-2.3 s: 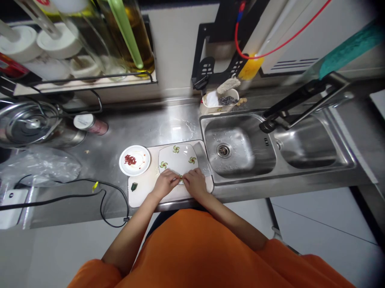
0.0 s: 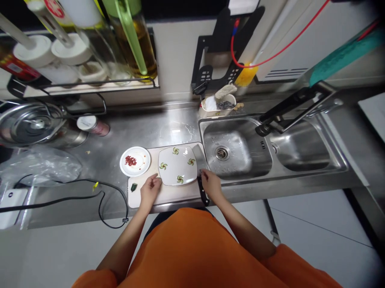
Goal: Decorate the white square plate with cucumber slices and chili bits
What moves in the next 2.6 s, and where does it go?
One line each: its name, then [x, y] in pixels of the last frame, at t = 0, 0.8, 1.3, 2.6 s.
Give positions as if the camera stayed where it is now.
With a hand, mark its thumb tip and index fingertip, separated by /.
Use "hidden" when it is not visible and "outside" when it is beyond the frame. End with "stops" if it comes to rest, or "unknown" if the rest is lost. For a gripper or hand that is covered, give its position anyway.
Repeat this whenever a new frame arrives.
right hand: [204, 173]/[200, 170] [200, 173]/[193, 170] [199, 173]/[192, 170] [186, 172]/[186, 167]

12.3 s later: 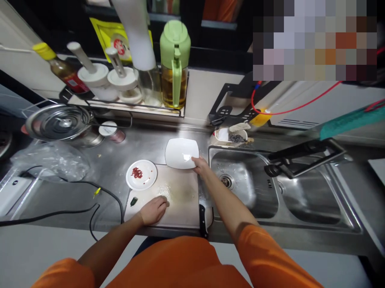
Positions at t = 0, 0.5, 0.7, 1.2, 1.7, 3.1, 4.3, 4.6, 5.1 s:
black-handled kitchen knife: [203, 203] [203, 203] [203, 203] [203, 203] [203, 203] [203, 190] [186, 197] [186, 199] [186, 206]
dark green cucumber piece: [134, 202] [134, 202] [134, 202] [134, 202] [134, 202] [175, 203] [177, 197] stops
left hand: [164, 208]/[169, 206] [165, 209]/[169, 205] [165, 209]/[169, 205] [165, 208]/[169, 205] [164, 208]/[169, 205] [174, 205]/[177, 198] [177, 199]/[179, 195] stops
right hand: [190, 158]/[192, 153] [190, 157]/[193, 155] [190, 158]/[195, 157] [189, 158]/[197, 154] [197, 184]/[199, 180] [209, 212]/[206, 201] [197, 215]/[190, 205] [197, 215]/[190, 207] [199, 229]/[190, 214]

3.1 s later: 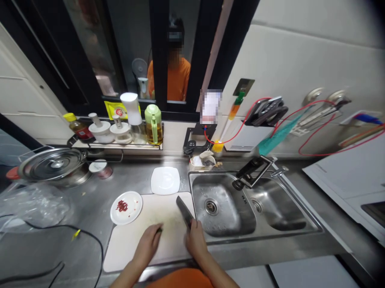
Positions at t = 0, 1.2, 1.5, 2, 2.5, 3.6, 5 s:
black-handled kitchen knife: [186, 213] [171, 223] [171, 226] [172, 234] [172, 235] [167, 225] [171, 234]
dark green cucumber piece: [160, 228] [162, 223] stops
right hand: [194, 234]/[190, 224] [182, 240]/[175, 232] [182, 240]/[175, 234] [185, 255]/[176, 242] [186, 257]/[176, 243] [178, 241]/[172, 240] [184, 254]/[176, 246]

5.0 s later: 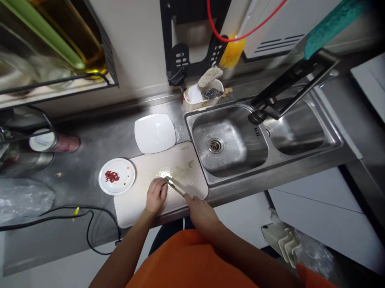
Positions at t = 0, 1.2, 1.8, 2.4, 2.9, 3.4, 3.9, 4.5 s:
black-handled kitchen knife: [177, 190] [171, 181] [178, 189] [178, 188] [172, 182] [178, 179] [176, 188] [177, 188]
right hand: [196, 205]/[186, 197] [186, 193]/[179, 193] [196, 205]/[187, 200] [195, 202]/[186, 200] [188, 195]/[181, 194] [192, 195]/[184, 190] [195, 204]/[186, 199] [193, 204]/[185, 200]

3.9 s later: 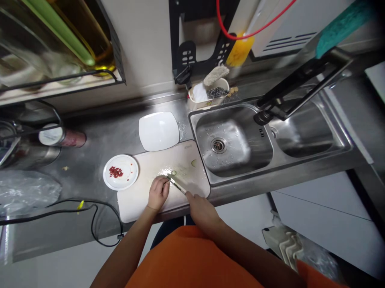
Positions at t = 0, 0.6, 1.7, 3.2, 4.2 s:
black-handled kitchen knife: [179, 186] [179, 186] [175, 178] [173, 179] [178, 186]
right hand: [197, 203]/[188, 197] [195, 202]/[187, 199] [190, 193]/[182, 191] [188, 193]/[181, 193] [195, 201]/[187, 198]

